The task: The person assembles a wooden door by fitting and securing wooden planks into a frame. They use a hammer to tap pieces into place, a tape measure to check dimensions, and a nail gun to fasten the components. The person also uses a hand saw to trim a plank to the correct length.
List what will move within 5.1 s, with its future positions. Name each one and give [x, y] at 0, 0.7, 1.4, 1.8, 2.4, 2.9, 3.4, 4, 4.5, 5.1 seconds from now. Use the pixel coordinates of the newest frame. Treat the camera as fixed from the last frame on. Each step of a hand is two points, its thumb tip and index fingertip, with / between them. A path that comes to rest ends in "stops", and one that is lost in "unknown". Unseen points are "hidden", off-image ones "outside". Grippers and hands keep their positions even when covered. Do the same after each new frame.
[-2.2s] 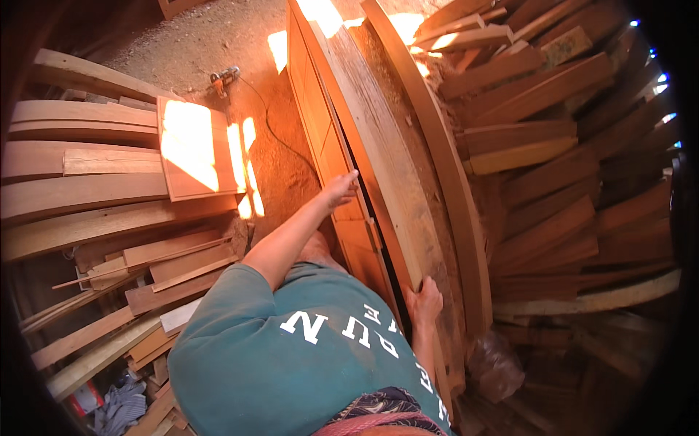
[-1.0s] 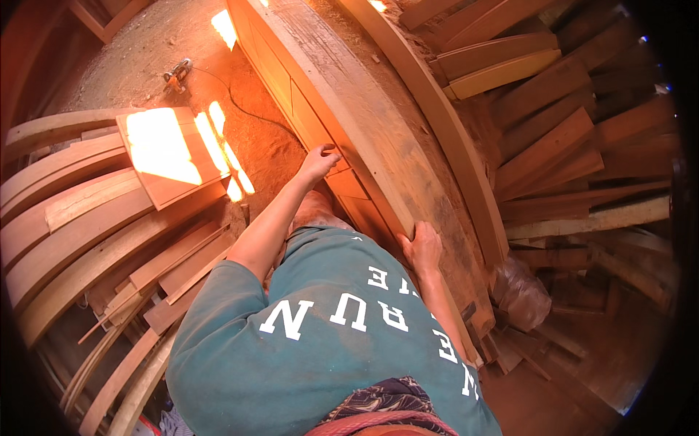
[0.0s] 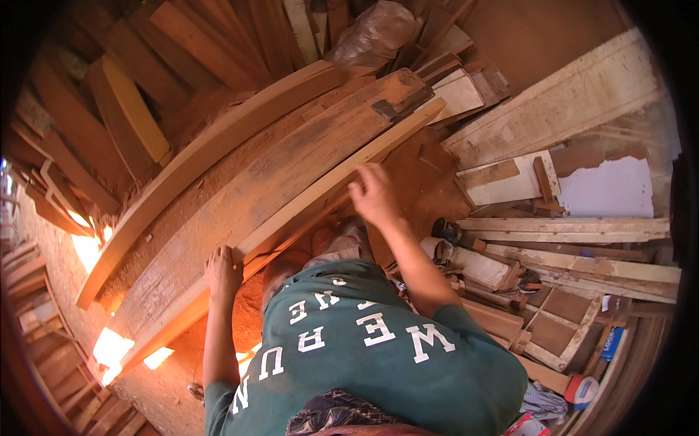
wooden panel door: [278, 231] [346, 181] [338, 184] [344, 182] [347, 180] [344, 183] [331, 195] [280, 248] [202, 246] [202, 246]
hatchet with steel head: [399, 108] [385, 118] [388, 121] [402, 85] [427, 152] [442, 143] [425, 129] [382, 134] [304, 199] [250, 234]
left hand: [239, 263]/[230, 253] [335, 193]/[321, 176] [335, 194]/[322, 185] [332, 193]/[318, 186] [334, 190]/[315, 182] [335, 189]/[321, 183] [336, 188]/[322, 180] [333, 212]/[315, 193] [314, 338]/[307, 340] [333, 361]/[333, 361]
right hand: [355, 184]/[357, 166] [406, 111]/[399, 107] [410, 116]/[405, 111] [423, 85]/[421, 77] [429, 162]/[427, 158] [442, 156]/[447, 151] [435, 142]/[441, 136] [392, 153]/[393, 142] [315, 228]/[316, 213] [252, 267]/[252, 251]

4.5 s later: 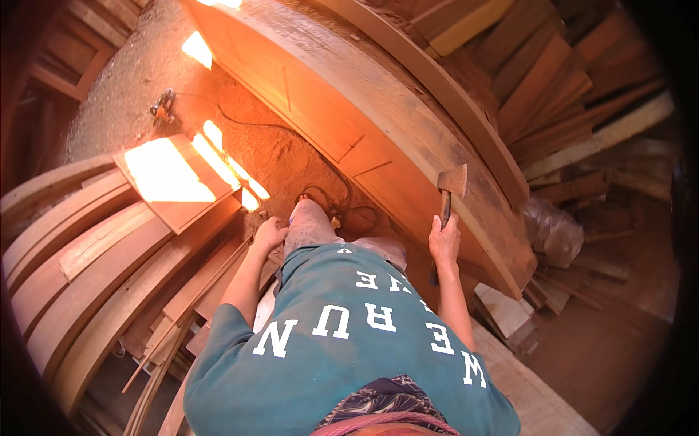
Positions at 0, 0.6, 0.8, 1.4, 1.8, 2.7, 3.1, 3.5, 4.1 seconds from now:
wooden panel door: [344, 142] [344, 142] [344, 142] [344, 142] [344, 142] [241, 51] [210, 36] [197, 34] [177, 72]
hatchet with steel head: [448, 202] [398, 148] [382, 115] [261, 22] [256, 18] [238, 16] [240, 15] [213, 40] [199, 64]
left hand: [286, 230]/[279, 221] [255, 253]/[252, 252] [249, 236]/[245, 235] [210, 172]/[210, 177] [197, 172]/[199, 179] outside/[204, 7] [191, 25]/[192, 28] [155, 50]/[161, 56] [142, 56]/[150, 62]
right hand: [436, 218]/[447, 217] [389, 159]/[403, 157] [372, 130]/[382, 135] [260, 29]/[270, 29] [251, 29]/[262, 26] [229, 26]/[238, 24] [229, 19]/[235, 23] [207, 39]/[214, 45] [194, 62]/[202, 65]

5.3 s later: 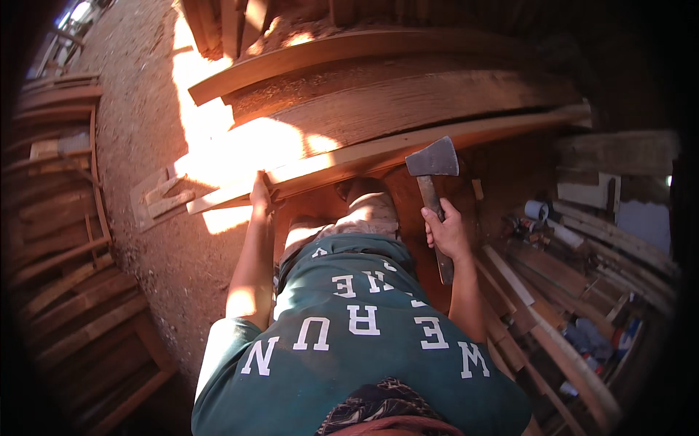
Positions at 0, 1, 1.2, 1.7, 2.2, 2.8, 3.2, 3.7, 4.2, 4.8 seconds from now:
wooden panel door: [355, 163] [388, 133] [398, 120] [398, 120] [398, 120] [497, 116] [494, 119] [506, 145] [508, 161] [515, 163]
hatchet with steel head: [429, 189] [433, 271] [443, 264] [461, 253] [505, 233] [533, 204] [543, 197] [566, 108] hidden hidden
left hand: [262, 168]/[265, 176] [260, 205]/[273, 197] [363, 193]/[349, 184] [419, 176]/[406, 166] [477, 150]/[470, 142] [560, 109]/[560, 99] [559, 112]/[555, 103] [569, 142]/[567, 134] [572, 152]/[570, 144] [577, 145]/[575, 142]
right hand: [424, 209]/[429, 216] [433, 265]/[431, 266] [447, 261]/[445, 261] [465, 254]/[464, 255] [506, 233]/[505, 235] [536, 201]/[535, 203] [541, 208]/[540, 211] [585, 149]/[584, 147] [543, 126]/[537, 122] unknown

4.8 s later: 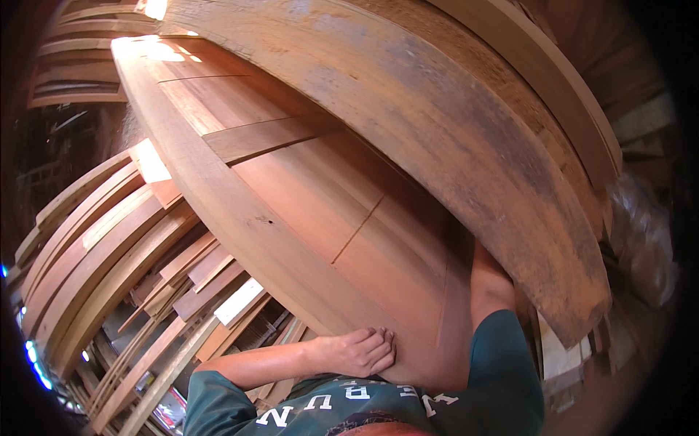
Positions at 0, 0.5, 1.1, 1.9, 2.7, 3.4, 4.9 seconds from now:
wooden panel door: [289, 191] [281, 188] [286, 180] [335, 131] [320, 122] stops
yellow and black tape measure: hidden hidden [448, 241] [530, 414] [361, 361] [498, 410] [381, 371]
left hand: [379, 351]/[387, 342] [382, 354]/[387, 344] [386, 347]/[387, 341] [467, 287]/[476, 270] [342, 352]/[356, 330] [226, 324]/[219, 319] [351, 339]/[349, 331]

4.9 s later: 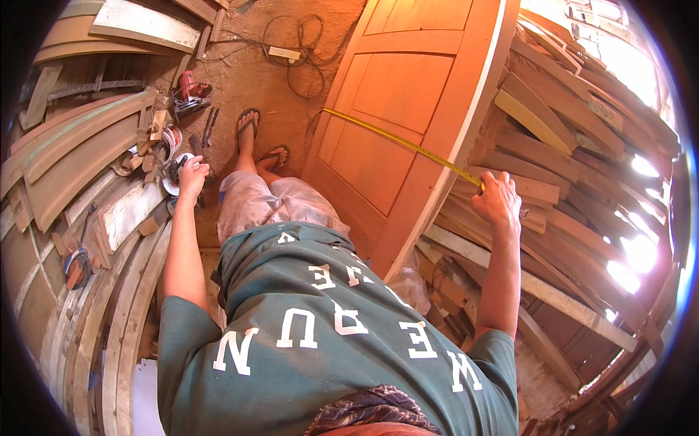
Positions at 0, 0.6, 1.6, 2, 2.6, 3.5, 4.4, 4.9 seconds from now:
yellow and black tape measure: [485, 186] [485, 190] [459, 212] [387, 195] [398, 135] [453, 9] [432, 30] [423, 7]
left hand: [206, 167]/[201, 158] [196, 182]/[191, 176] [203, 149]/[205, 144] [371, 110]/[362, 118] [401, 7]/[395, 9] [210, 23]/[209, 24] [195, 38]/[195, 39] [205, 23]/[203, 25]
right hand: [481, 198]/[486, 179] [482, 200]/[486, 181] [455, 218]/[459, 209] [380, 195]/[385, 182] [383, 135]/[398, 122] outside/[456, 7] [427, 19]/[424, 28] outside/[420, 4]

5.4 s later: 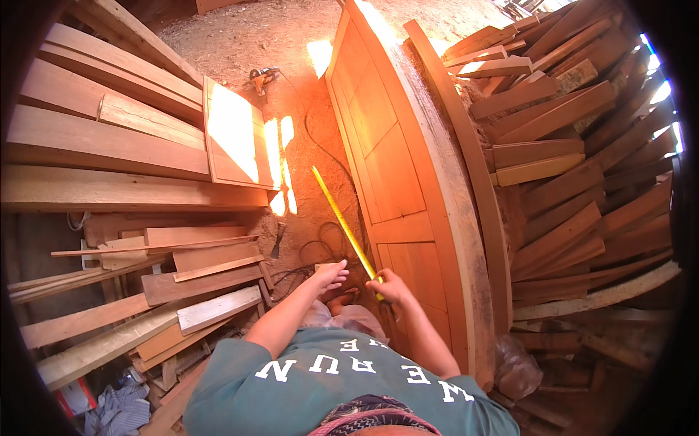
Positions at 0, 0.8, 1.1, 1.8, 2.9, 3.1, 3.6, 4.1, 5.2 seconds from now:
yellow and black tape measure: [380, 288] [416, 326] [406, 238] [414, 190] [436, 372] [438, 397] [406, 395] [396, 370] [400, 339]
left hand: [343, 263]/[346, 267] [357, 163]/[360, 168] [365, 127]/[369, 130] [381, 97]/[382, 101] [334, 233]/[334, 232] [354, 263]/[353, 256] [351, 283]/[349, 275] [371, 320]/[369, 319] [396, 303]/[395, 300]
right hand: [367, 283]/[377, 278] [404, 335]/[417, 316] [394, 243]/[411, 228] [402, 192]/[420, 179] [426, 377]/[440, 367] [431, 402]/[442, 394] [402, 398]/[406, 389] [390, 374]/[395, 367] [392, 349]/[405, 327]

